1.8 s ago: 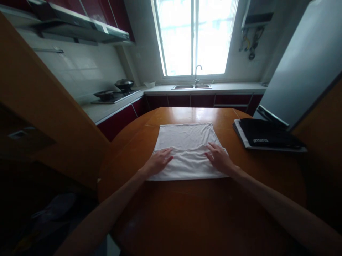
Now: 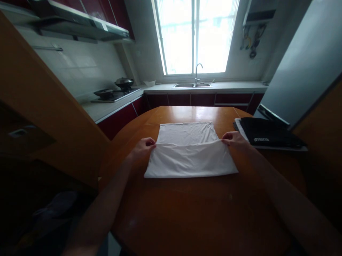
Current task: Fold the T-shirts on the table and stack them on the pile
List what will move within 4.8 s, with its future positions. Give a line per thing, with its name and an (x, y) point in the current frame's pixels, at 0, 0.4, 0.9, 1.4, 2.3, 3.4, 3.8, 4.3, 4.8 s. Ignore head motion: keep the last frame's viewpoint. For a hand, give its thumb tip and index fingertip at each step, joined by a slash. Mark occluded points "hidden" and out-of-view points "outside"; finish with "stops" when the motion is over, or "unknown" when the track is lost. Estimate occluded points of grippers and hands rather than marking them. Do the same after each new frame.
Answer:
left hand: (158, 146)/(156, 146) (161, 148)/(160, 149) (162, 146)/(161, 147) (172, 145)/(172, 146) (183, 159)/(180, 147) (159, 149)/(157, 150) (162, 148)/(160, 147) (160, 143)/(160, 144) (175, 154)/(176, 146)
right hand: (221, 141)/(221, 142) (219, 144)/(219, 145) (219, 142)/(218, 142) (204, 143)/(206, 148) unknown

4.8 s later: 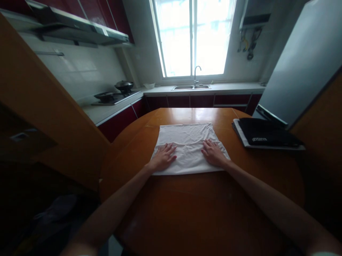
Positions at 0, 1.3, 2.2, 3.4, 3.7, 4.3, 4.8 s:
white T-shirt: (189, 149) (188, 151) (192, 170) (191, 157) stops
left hand: (175, 155)/(176, 147) (151, 175)/(155, 173) (130, 181)/(134, 181) (162, 143)/(162, 143) (163, 143)/(162, 144) (190, 158)/(190, 148) (182, 151)/(181, 144)
right hand: (203, 149)/(203, 142) (229, 169)/(226, 169) (259, 174)/(254, 171) (220, 139)/(220, 140) (219, 140)/(219, 141) (197, 156)/(196, 146) (204, 148)/(206, 139)

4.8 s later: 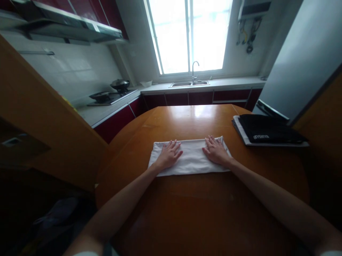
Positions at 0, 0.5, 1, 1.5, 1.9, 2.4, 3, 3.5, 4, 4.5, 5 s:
white T-shirt: (192, 156) (191, 156) (190, 156) (190, 156) (190, 155) (189, 155) (189, 154) (189, 154) (189, 154) (190, 155) (179, 152)
left hand: (181, 151)/(180, 143) (172, 147)/(169, 140) (158, 143)/(156, 143) (159, 141)/(158, 140) (159, 140)/(159, 140) (177, 145)/(177, 138) (183, 153)/(184, 145) (184, 154)/(184, 145) (185, 155)/(185, 146) (189, 151)/(190, 142) (189, 149)/(190, 143)
right hand: (203, 147)/(205, 138) (211, 142)/(213, 135) (216, 139)/(217, 136) (217, 140)/(217, 138) (221, 137)/(221, 133) (207, 142)/(208, 135) (219, 137)/(221, 136) (222, 147)/(224, 147) unknown

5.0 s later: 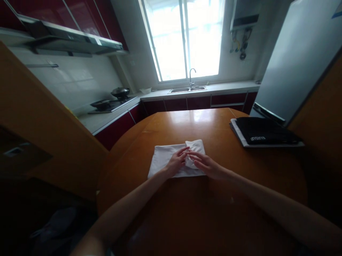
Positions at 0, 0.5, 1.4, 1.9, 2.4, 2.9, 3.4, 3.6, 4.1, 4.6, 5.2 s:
white T-shirt: (179, 156) (177, 158) (170, 162) (169, 162) (169, 162) (171, 161) stops
left hand: (189, 152)/(190, 147) (191, 156)/(191, 148) (160, 164)/(159, 151) (157, 165)/(156, 151) (158, 157)/(159, 149) (157, 149)/(154, 146) (162, 151)/(165, 144) (169, 158)/(168, 149) (169, 159)/(168, 149) (169, 159)/(168, 150) (165, 154)/(166, 149)
right hand: (193, 163)/(186, 155) (190, 175)/(190, 177) (191, 175)/(183, 166) (191, 176)/(180, 171) (191, 176)/(180, 172) (190, 175)/(181, 172) (187, 181)/(178, 172) (185, 190)/(176, 175) (175, 152)/(174, 143) (177, 162)/(174, 150) (171, 195)/(165, 177)

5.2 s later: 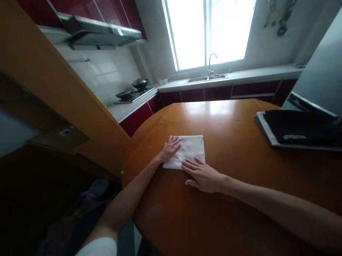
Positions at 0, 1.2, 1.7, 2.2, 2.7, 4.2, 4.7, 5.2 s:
white T-shirt: (186, 151) (185, 151) (193, 143) (290, 136) outside (311, 119) (315, 115) (303, 120)
left hand: (180, 145)/(181, 139) (175, 136)/(170, 129) (179, 132)/(170, 118) (248, 118)/(244, 105) (306, 101)/(309, 90) (283, 131)/(296, 130) (292, 125)/(298, 125) (288, 114)/(293, 109)
right hand: (185, 184)/(180, 167) (199, 145)/(197, 139) (217, 132)/(213, 135) (329, 123)/(318, 123) outside outside outside (298, 119)/(301, 112)

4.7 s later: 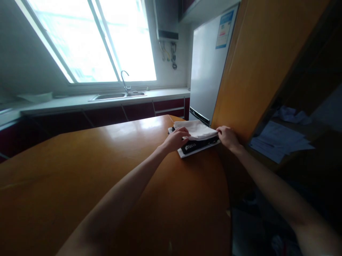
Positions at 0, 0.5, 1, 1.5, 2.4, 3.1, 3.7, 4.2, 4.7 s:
white T-shirt: (196, 130) (193, 135) (194, 136) (197, 137) (197, 137) (197, 137) (197, 137) (198, 136) (133, 188)
left hand: (188, 141)/(192, 139) (186, 130)/(188, 126) (185, 130)/(185, 124) (140, 149)/(140, 142) (125, 197)/(128, 180) (126, 197)/(129, 181) (126, 196)/(130, 181) (125, 195)/(129, 180) (85, 188)/(91, 176)
right hand: (219, 134)/(215, 134) (191, 134)/(192, 127) (191, 123)/(194, 118) (175, 121)/(177, 113) (129, 193)/(131, 177) (128, 194)/(130, 178) (132, 183)/(134, 170) (190, 140)/(191, 138) (111, 220)/(113, 217)

